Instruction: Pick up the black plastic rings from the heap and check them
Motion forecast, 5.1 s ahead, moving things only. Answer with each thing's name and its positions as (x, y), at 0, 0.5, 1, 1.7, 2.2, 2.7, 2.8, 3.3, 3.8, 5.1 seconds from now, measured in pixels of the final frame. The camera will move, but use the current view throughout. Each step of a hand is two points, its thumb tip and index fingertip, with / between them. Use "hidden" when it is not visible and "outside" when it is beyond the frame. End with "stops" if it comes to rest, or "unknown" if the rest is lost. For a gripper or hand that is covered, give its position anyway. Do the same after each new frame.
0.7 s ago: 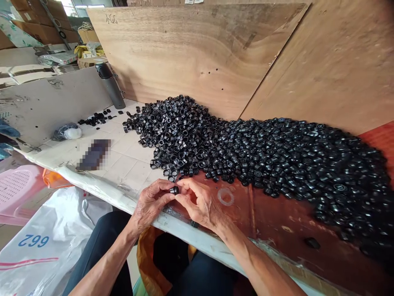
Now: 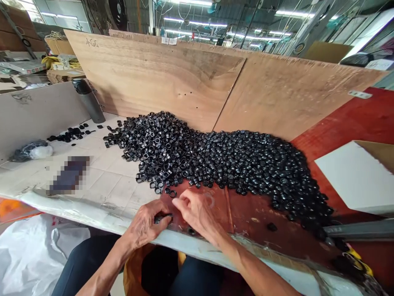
black plastic ring: (167, 217) (193, 225) stops
left hand: (170, 213)/(168, 216) (174, 199)/(175, 194) (171, 201)/(174, 194) (177, 203)/(174, 196) stops
right hand: (179, 200)/(181, 204) (186, 191)/(184, 183) (185, 196)/(181, 196) (181, 199)/(184, 202) (181, 197)/(178, 195) (179, 196)/(176, 196) (179, 196)/(176, 197) (181, 197)/(176, 198) (178, 195)/(177, 188) (181, 195)/(181, 199)

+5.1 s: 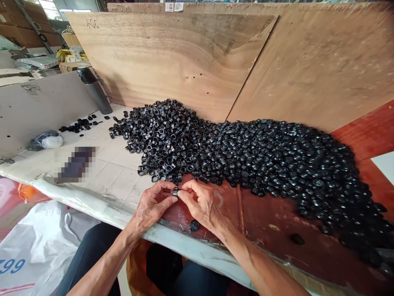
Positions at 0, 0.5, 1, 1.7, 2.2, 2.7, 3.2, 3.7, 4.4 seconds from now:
black plastic ring: (175, 192) (176, 197) (161, 248) hidden hidden hidden hidden hidden hidden
black plastic ring: hidden hidden (160, 186) (174, 189) (175, 190) (176, 192) (175, 191) (175, 191) (168, 206)
left hand: (177, 197)/(175, 190) (175, 202)/(177, 200) (163, 188)/(157, 184) (172, 195)/(172, 185) (175, 195)/(175, 188) (175, 196)/(174, 191) (172, 195)/(172, 190) (176, 195)/(174, 190) (182, 207)/(170, 216)
right hand: (182, 192)/(182, 196) (179, 198)/(181, 200) (180, 194)/(175, 192) (180, 193)/(175, 188) (182, 192)/(176, 188) (179, 193)/(179, 196) (176, 196)/(183, 202) (180, 193)/(178, 193) (211, 185)/(223, 176)

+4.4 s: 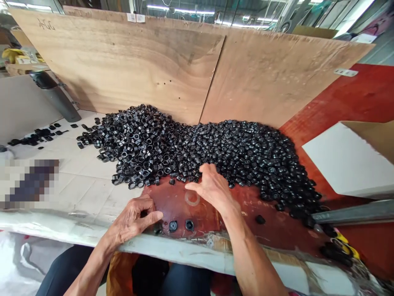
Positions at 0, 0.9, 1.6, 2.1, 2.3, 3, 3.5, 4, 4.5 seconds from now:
black plastic ring: (190, 225) (190, 225) (167, 245) hidden hidden hidden hidden hidden hidden
black plastic ring: (173, 226) (173, 226) (160, 250) hidden hidden hidden hidden hidden hidden
black plastic ring: (145, 214) (168, 219) (156, 256) hidden hidden hidden hidden hidden hidden
black plastic ring: hidden hidden hidden hidden (143, 197) (148, 189) (150, 191) stops
left hand: (159, 211)/(148, 223) (156, 199)/(152, 195) (152, 247)/(160, 246) (150, 205)/(151, 197) (144, 203)/(148, 195) (150, 193)/(147, 187) (151, 198)/(148, 189) stops
right hand: (187, 185)/(197, 175) (177, 197)/(182, 197) (161, 260)/(159, 247) (169, 200)/(166, 195) (158, 198)/(155, 198) (159, 193)/(157, 189) (157, 191)/(152, 189) (154, 192)/(154, 187) (154, 192)/(151, 189)

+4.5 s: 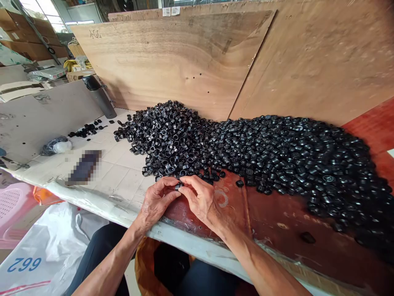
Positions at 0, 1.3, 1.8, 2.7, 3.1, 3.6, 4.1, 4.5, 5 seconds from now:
black plastic ring: (179, 186) (177, 186) (177, 186) (179, 186) (178, 202) (173, 218) stops
black plastic ring: hidden hidden hidden hidden hidden (175, 195) (177, 193) (178, 191) (183, 188)
left hand: (179, 193)/(176, 185) (178, 191)/(175, 184) (179, 191)/(176, 184) (179, 192)/(177, 185) (177, 205)/(179, 200) (175, 201)/(171, 202) (173, 189)/(176, 183) (176, 191)/(177, 191) (178, 194)/(179, 184)
right hand: (182, 186)/(179, 183) (180, 187)/(185, 198) (183, 188)/(182, 192) (182, 187)/(181, 188) (185, 184)/(188, 192) (194, 190)/(192, 191) (187, 191)/(187, 190) (191, 189)/(188, 185) (192, 189)/(188, 184)

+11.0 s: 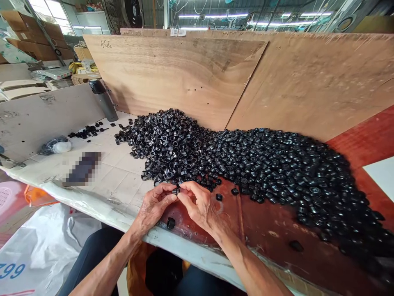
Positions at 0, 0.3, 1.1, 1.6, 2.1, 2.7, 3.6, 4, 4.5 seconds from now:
black plastic ring: (176, 190) (176, 192) (175, 212) (187, 222) stops
left hand: (177, 194)/(175, 190) (177, 195)/(176, 191) (175, 206)/(175, 209) (175, 188)/(178, 192) (178, 193)/(180, 186) (179, 193)/(181, 188) (182, 194)/(181, 189) stops
right hand: (183, 192)/(182, 198) (182, 194)/(179, 195) (182, 195)/(187, 205) (183, 195)/(176, 190) (205, 188)/(203, 189) (203, 203)/(201, 204) (187, 191)/(184, 188) (189, 191)/(184, 188) (188, 191)/(181, 188)

